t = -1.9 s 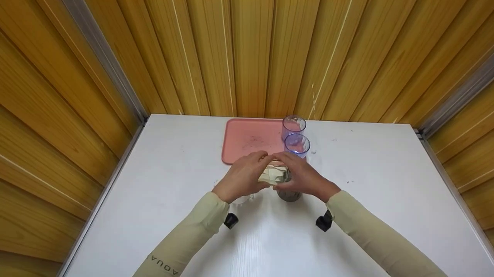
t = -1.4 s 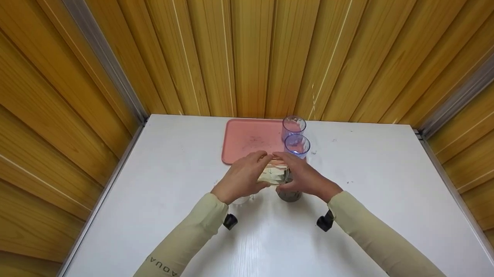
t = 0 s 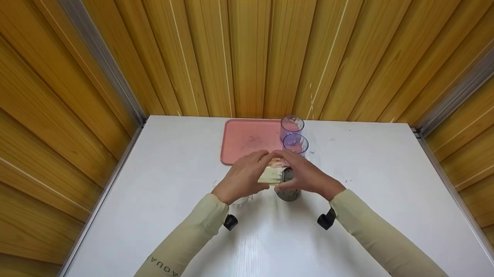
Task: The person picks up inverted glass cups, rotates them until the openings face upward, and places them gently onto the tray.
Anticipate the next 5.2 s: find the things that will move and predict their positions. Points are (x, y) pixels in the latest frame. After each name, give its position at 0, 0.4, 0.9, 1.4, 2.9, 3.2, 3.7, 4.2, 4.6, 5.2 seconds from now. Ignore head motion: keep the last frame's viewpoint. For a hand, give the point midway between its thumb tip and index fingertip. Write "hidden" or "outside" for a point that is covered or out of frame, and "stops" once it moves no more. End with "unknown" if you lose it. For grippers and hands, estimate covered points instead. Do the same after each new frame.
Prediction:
right hand: (276, 174) (279, 169) (279, 168) (280, 168) (285, 165) (288, 164) (290, 163) (289, 164) (288, 160) (278, 167)

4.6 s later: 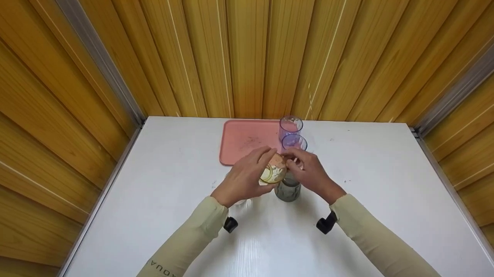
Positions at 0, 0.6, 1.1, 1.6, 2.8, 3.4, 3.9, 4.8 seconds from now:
yellow glass cup: (272, 169) (271, 166) (269, 167) (269, 167) (266, 163) (269, 159) (270, 154) (270, 151)
left hand: (281, 171) (281, 167) (279, 167) (281, 172) (277, 167) (279, 164) (282, 160) (283, 155)
right hand: (287, 161) (277, 168) (276, 168) (277, 169) (287, 179) (289, 182) stops

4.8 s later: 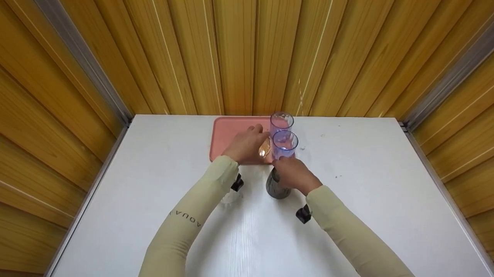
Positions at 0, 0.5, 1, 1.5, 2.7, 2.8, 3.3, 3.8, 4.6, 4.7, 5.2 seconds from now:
left hand: (274, 152) (270, 148) (270, 148) (271, 147) (258, 151) (257, 153) (247, 175) (238, 190) (239, 191) (238, 191) (243, 188)

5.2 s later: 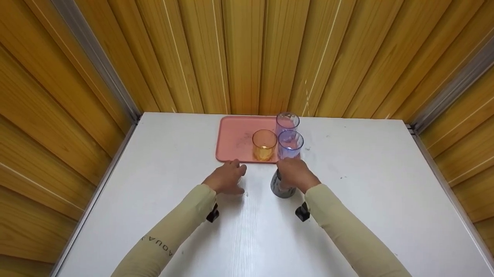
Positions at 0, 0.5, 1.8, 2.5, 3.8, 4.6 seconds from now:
dark gray glass cup: (283, 183) (283, 183) (281, 183) (280, 182) (276, 174) (273, 172)
left hand: (248, 186) (247, 186) (247, 185) (247, 185) (249, 186) (259, 182)
right hand: (285, 183) (283, 183) (276, 178) (277, 177) (277, 168) (275, 166)

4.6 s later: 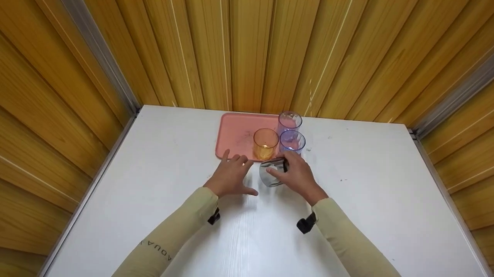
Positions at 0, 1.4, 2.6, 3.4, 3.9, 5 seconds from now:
left hand: (259, 182) (273, 175) (273, 176) (275, 161) (277, 162) (284, 170)
right hand: (276, 166) (273, 165) (281, 175) (284, 172) (282, 176) (277, 174)

